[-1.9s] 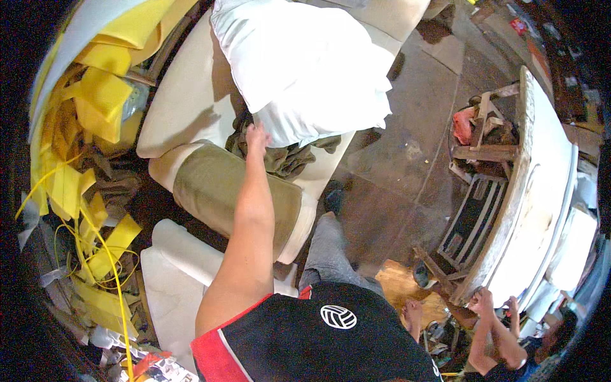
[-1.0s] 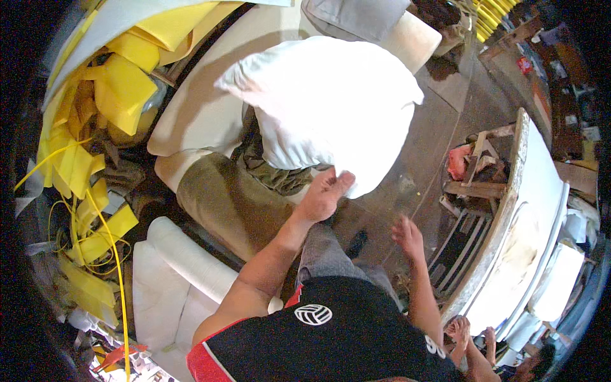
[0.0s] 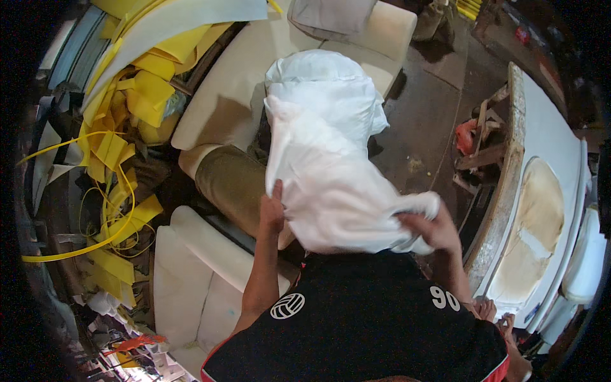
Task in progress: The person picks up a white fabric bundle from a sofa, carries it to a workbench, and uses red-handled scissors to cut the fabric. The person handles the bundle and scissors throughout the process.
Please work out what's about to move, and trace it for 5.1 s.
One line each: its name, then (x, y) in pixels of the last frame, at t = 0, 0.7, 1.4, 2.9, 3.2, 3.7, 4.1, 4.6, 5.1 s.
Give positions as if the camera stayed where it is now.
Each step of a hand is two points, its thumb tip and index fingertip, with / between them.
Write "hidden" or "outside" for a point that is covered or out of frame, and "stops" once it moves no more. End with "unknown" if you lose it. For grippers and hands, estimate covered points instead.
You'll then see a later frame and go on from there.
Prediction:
white fabric cushion: (334, 186) (322, 226) (300, 232) (295, 216) (297, 229) (285, 262) (286, 313) (289, 365) (295, 381)
white fabric cushion: (329, 88) (329, 88) (329, 88) (287, 96) (287, 111) (269, 132) (240, 225) (220, 271) (208, 328)
left hand: (282, 179)/(290, 189) (292, 257)/(290, 247) (262, 270)/(258, 268) (266, 250)/(276, 263) (272, 266)/(284, 284) (279, 326)/(253, 325) (294, 361)/(288, 364) outside/(285, 381) outside/(289, 375)
right hand: (403, 218)/(395, 211) (415, 190)/(422, 182) (341, 178)/(345, 172) (321, 137)/(319, 123) (319, 141)/(319, 129) (304, 136)/(306, 131) (241, 212)/(232, 191) (188, 264)/(176, 241) (174, 302)/(179, 298)

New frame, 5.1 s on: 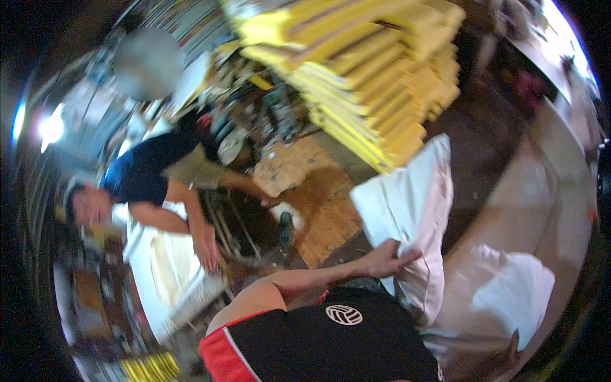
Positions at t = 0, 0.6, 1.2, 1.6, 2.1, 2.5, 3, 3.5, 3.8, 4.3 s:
white fabric cushion: (412, 220) (395, 204) (396, 205) (414, 195) (470, 194) (471, 173) (480, 169) (486, 164) (485, 151) (471, 142)
white fabric cushion: (492, 306) (489, 198) (477, 191) (489, 194) (504, 208) (495, 234) (490, 249) (486, 249) (489, 234) (490, 217)
left hand: (422, 255)/(410, 250) (450, 235)/(431, 244) (452, 202)/(436, 219) (454, 195)/(437, 216) (457, 200)/(450, 206) (455, 171)/(448, 171) (462, 155)/(457, 159) (471, 143)/(465, 147) (473, 134)/(468, 140) (463, 124)/(458, 128)
right hand: (512, 338)/(509, 333) (492, 226)/(495, 228) (487, 214)/(491, 216) (502, 216)/(506, 217) (509, 236)/(512, 237) (489, 244)/(492, 248) (483, 255)/(484, 258) (477, 250)/(476, 253) (473, 239)/(474, 242) (474, 224)/(477, 231)

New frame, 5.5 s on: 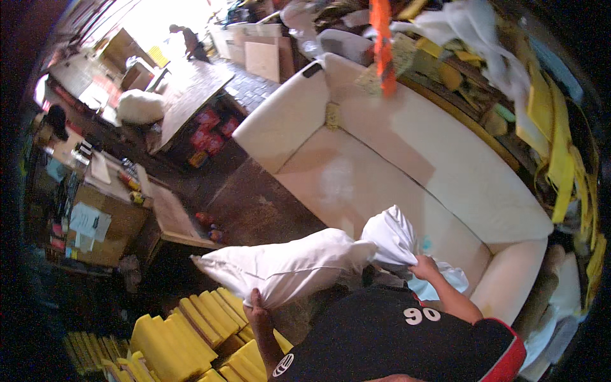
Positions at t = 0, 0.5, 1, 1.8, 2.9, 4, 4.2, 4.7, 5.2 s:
white fabric cushion: (286, 267) (261, 242) (265, 224) (317, 221) (339, 216) (334, 215) (337, 215) stops
white fabric cushion: (399, 246) (384, 243) (374, 265) (364, 310) (358, 314) (364, 302) (365, 304) (364, 310) (365, 310)
left hand: (255, 292)/(258, 293) (260, 249)/(265, 254) (273, 236)/(275, 240) (288, 204)/(293, 199) (318, 197)/(321, 195) (312, 193)/(318, 191) (317, 198)/(322, 196) (319, 194)/(323, 192) (320, 191)/(322, 189)
right hand: (410, 270)/(414, 262) (393, 285)/(397, 278) (374, 305)/(380, 303) (341, 309)/(346, 308) (339, 306)/(344, 306) (345, 292)/(350, 293) stops

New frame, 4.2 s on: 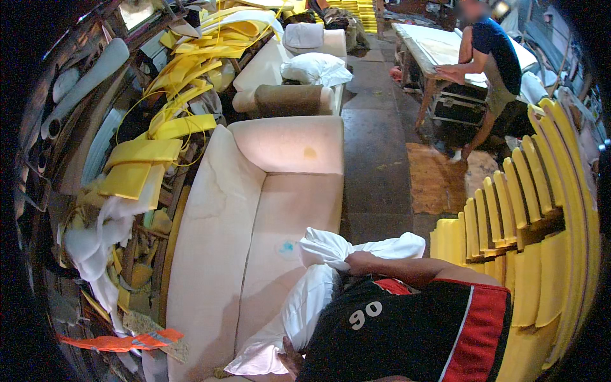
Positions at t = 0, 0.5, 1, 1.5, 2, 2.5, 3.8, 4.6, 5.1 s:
white fabric cushion: (288, 320) (288, 317) (284, 319) (289, 318) (288, 317) (282, 326) (342, 377) outside outside
white fabric cushion: (348, 250) (351, 248) (351, 247) (351, 246) (351, 245) (315, 250) (240, 339) (189, 317) (240, 294)
left hand: (283, 342)/(282, 338) (277, 342)/(277, 339) (275, 342)/(275, 341) (277, 341)/(279, 340) (277, 340)/(279, 340) (281, 352)/(284, 351) outside/(343, 380) outside outside

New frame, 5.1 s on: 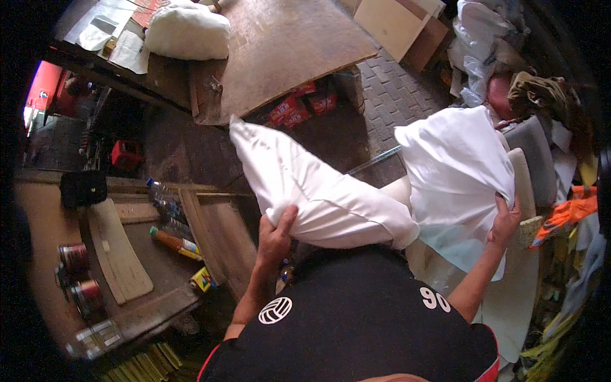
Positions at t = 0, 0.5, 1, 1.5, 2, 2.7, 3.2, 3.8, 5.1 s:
white fabric cushion: (315, 193) (319, 87) outside (307, 25) (305, 27) (300, 29) (300, 28) (293, 31) (291, 38)
white fabric cushion: (456, 186) (454, 171) (460, 150) (460, 148) (461, 130) (455, 55) (433, 18) outside (265, 7)
left hand: (293, 209)/(297, 210) (269, 40)/(278, 21) outside (364, 110)/(361, 111) (325, 46)/(312, 34) (321, 53)/(309, 41) (325, 52)/(311, 43) (327, 55)/(312, 50) (290, 10)/(291, 14)
right hand: (501, 194)/(509, 183) (489, 177)/(497, 172) (486, 148)/(492, 139) (491, 158)/(497, 152) (481, 134)/(490, 136) (482, 55)/(490, 56) (457, 15)/(456, 13) outside outside

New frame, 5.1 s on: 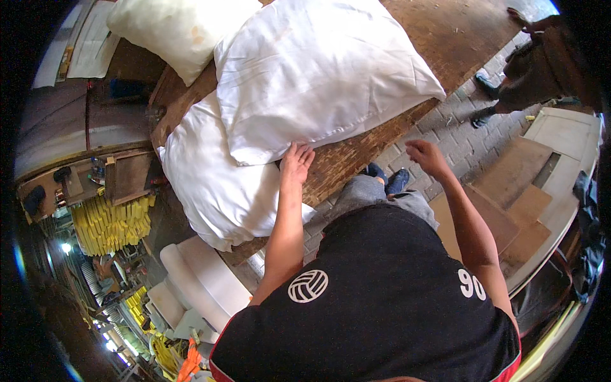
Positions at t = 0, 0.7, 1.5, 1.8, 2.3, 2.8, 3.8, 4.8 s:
white fabric cushion: (320, 76) (295, 73) (308, 61) (306, 62) (307, 63) (310, 68) (323, 49) (314, 34)
red-handled scissors: hidden hidden hidden hidden hidden hidden (462, 23) (461, 46)
left hand: (294, 143)/(298, 142) (275, 138)/(279, 138) (313, 108)/(311, 111) (308, 109)/(311, 118) (309, 136)/(307, 141) (318, 148)/(319, 141) (330, 141)/(329, 134) (325, 90)/(335, 85)
right hand: (407, 149)/(406, 146) (376, 76)/(374, 82) (349, 73)/(348, 72) (348, 73)/(351, 74) (376, 99)/(376, 97) (390, 121)/(392, 119) (420, 63)/(417, 54) (462, 57)/(461, 56)

